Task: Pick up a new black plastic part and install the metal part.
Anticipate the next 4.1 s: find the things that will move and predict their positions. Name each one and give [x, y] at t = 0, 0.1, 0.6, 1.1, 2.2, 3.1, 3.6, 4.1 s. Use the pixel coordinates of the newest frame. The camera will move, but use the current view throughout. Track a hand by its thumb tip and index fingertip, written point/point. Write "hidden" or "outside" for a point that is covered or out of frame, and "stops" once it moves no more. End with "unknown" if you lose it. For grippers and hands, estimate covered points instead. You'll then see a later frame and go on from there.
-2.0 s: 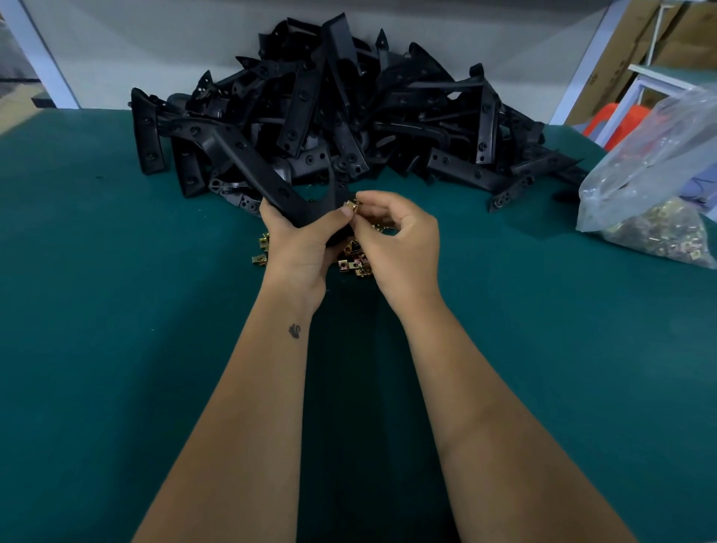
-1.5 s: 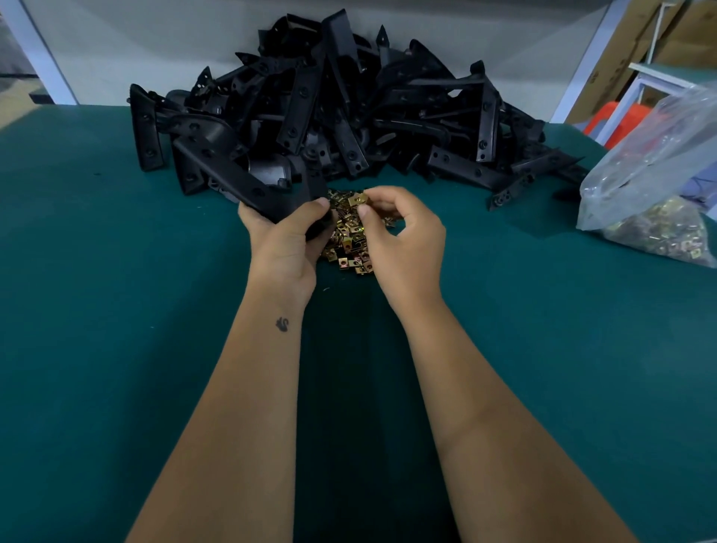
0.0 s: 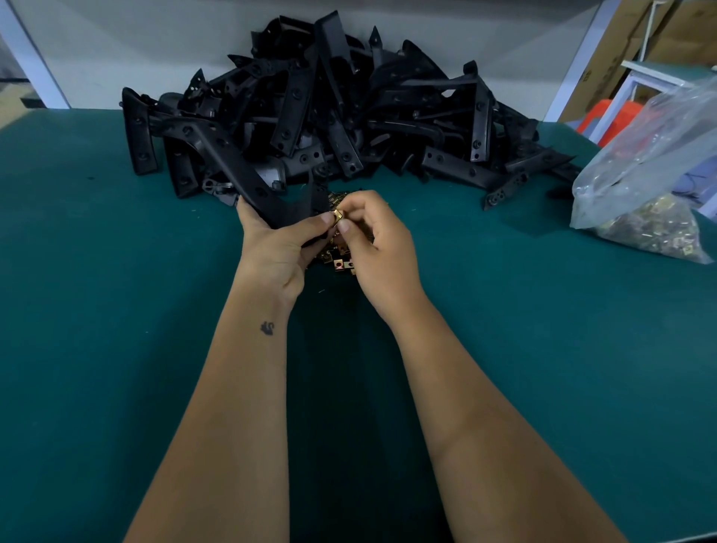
black angled plastic bracket: [255, 190] [258, 191] [261, 189] [274, 186] [259, 190] [254, 186] [266, 183] [266, 183]
brass clip nut: [338, 214] [341, 212] [340, 214] [351, 222] [334, 215] [339, 204] stops
left hand: [330, 222]/[283, 185] [331, 222]/[286, 185] [332, 224]/[282, 180] [347, 229]/[293, 179] [324, 225]/[280, 182] [323, 205]/[276, 171] [333, 207]/[290, 171] [330, 204]/[291, 174]
right hand: [342, 223]/[334, 214] [343, 221]/[338, 212] [354, 209]/[342, 215] [356, 214]/[349, 222] [337, 226]/[343, 228] [339, 212]/[344, 207] [339, 211]/[343, 209] [340, 213]/[341, 213]

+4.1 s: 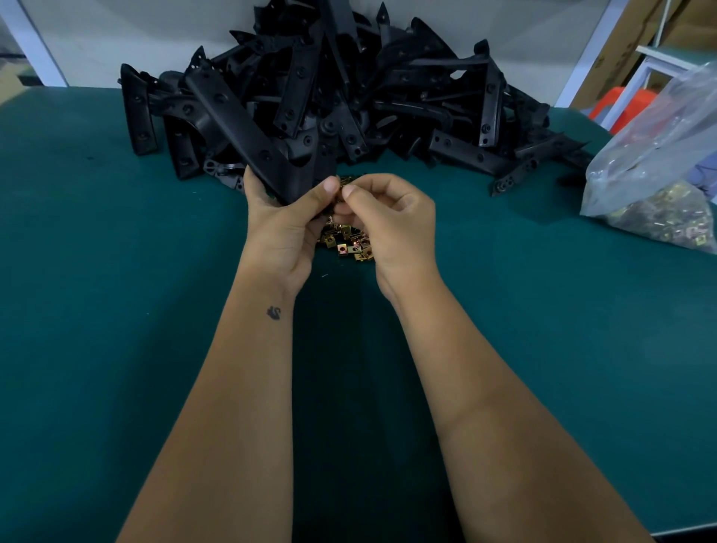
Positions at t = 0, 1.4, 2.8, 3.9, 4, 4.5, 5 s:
black angled plastic bracket: [269, 162] [261, 168] [258, 196] [245, 209] [245, 210] [251, 201] [248, 196]
brass clip nut: [342, 186] [362, 194] [344, 195] [351, 185] [356, 183] [354, 185] [364, 178]
left hand: [335, 185]/[295, 154] [275, 193]/[270, 174] [330, 186]/[345, 196] [344, 184]/[349, 170] [349, 184]/[350, 170] [345, 185]/[353, 179] [340, 176]/[348, 167]
right hand: [344, 195]/[346, 195] [364, 205]/[361, 193] [344, 208]/[344, 193] [353, 190]/[345, 195] [360, 190]/[351, 190] [355, 191]/[355, 190] [366, 185]/[364, 186]

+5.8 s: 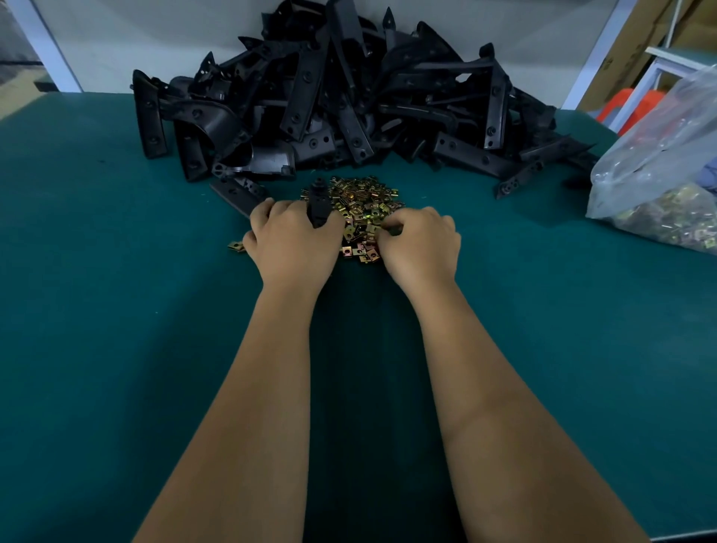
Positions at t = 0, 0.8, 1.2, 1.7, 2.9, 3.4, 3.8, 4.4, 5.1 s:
black angled plastic bracket: [251, 200] [283, 188] [290, 190] [272, 193] [298, 184] [301, 180] [297, 179] [293, 180] [316, 191]
brass clip nut: hidden hidden hidden [369, 183] [375, 178] [380, 184] [378, 186] [377, 190] [337, 163]
left hand: [331, 210]/[320, 228] [309, 177]/[300, 210] [312, 178]/[309, 210] [315, 178]/[331, 208] [352, 192]/[364, 198] [356, 198]/[369, 189] [359, 200]/[371, 186] [362, 204]/[370, 196] [338, 178]/[355, 185]
right hand: [385, 222]/[380, 220] [392, 211]/[382, 204] [343, 233]/[348, 229] [374, 187]/[365, 180] [374, 189]/[375, 173] [384, 190]/[383, 185] [380, 192]/[383, 188] [380, 194]/[382, 191] [403, 183]/[378, 173]

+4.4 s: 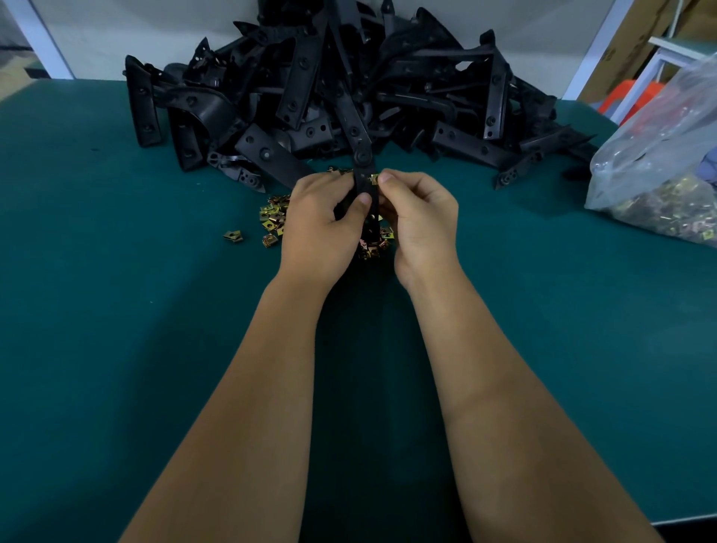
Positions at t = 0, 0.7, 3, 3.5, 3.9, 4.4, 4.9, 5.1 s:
black angled plastic bracket: [289, 169] [312, 180] hidden hidden hidden [259, 179] [295, 187] [288, 186]
brass clip nut: [374, 179] [333, 151] hidden hidden hidden [244, 140] [284, 147] [306, 158]
brass clip nut: hidden hidden hidden hidden hidden [300, 208] [348, 184] [349, 184]
left hand: [359, 193]/[367, 185] [334, 167]/[352, 173] unknown
right hand: [377, 183]/[379, 180] [400, 173]/[375, 162] [330, 210]/[325, 192] [258, 245]/[252, 230] [281, 235]/[301, 222] [313, 221]/[300, 207] [355, 193]/[352, 168] [354, 189]/[358, 163]

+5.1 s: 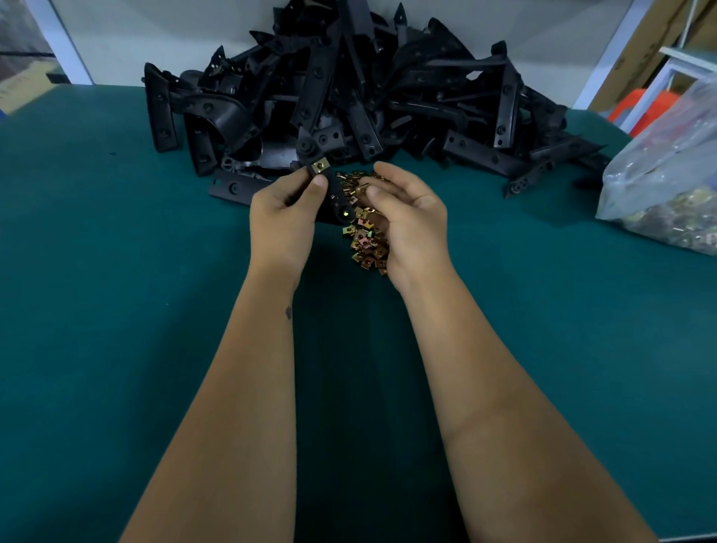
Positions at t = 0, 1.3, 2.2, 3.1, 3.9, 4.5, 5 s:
black angled plastic bracket: [303, 193] [303, 195] [325, 199] [333, 199] [346, 201] [353, 199] [330, 193]
brass clip nut: [320, 166] [324, 170] [318, 161] [325, 162] [342, 169] [347, 174] [319, 161]
brass clip nut: [362, 191] [351, 196] [347, 184] [353, 187] [363, 200] [367, 206] [348, 187]
left hand: [321, 177]/[339, 170] [324, 184]/[333, 179] [322, 177]/[331, 176] [331, 179]/[343, 188] [345, 187]/[355, 179] [346, 185]/[358, 185] [320, 170]/[337, 176]
right hand: [366, 196]/[371, 170] [356, 201]/[358, 177] [337, 197]/[348, 172] [337, 194]/[359, 192] [342, 199]/[359, 155] [349, 194]/[354, 180] [332, 198]/[354, 189]

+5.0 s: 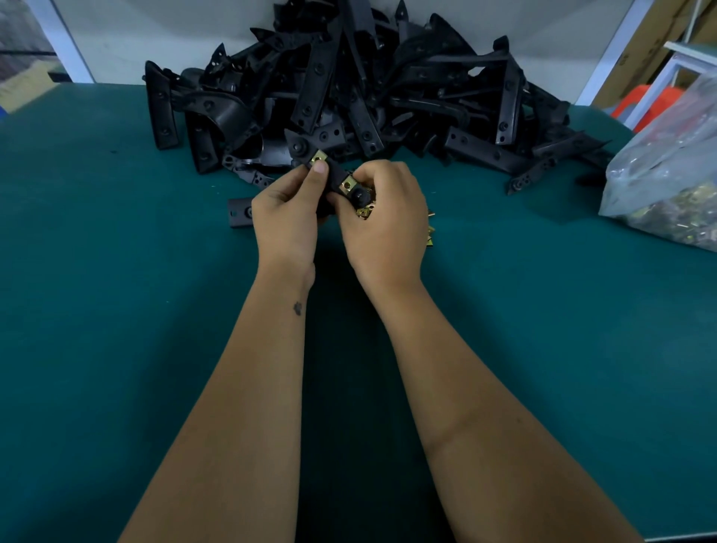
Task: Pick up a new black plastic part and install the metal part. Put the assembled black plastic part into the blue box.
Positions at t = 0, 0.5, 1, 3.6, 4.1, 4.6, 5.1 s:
black angled plastic bracket: [330, 190] [332, 188] [365, 159] hidden hidden hidden hidden
brass clip nut: [319, 158] [324, 155] [421, 138] hidden hidden hidden hidden
brass clip nut: [348, 185] [352, 185] [424, 174] hidden hidden hidden hidden
left hand: [321, 168]/[338, 174] [323, 166]/[344, 166] [325, 175]/[250, 140] outside [346, 218]/[370, 218] [324, 188]/[329, 164] [318, 176]/[288, 155]
right hand: [333, 195]/[355, 186] [336, 192]/[350, 184] [406, 163]/[418, 167] outside [352, 200]/[337, 207] [350, 210]/[337, 202] [351, 207]/[338, 196]

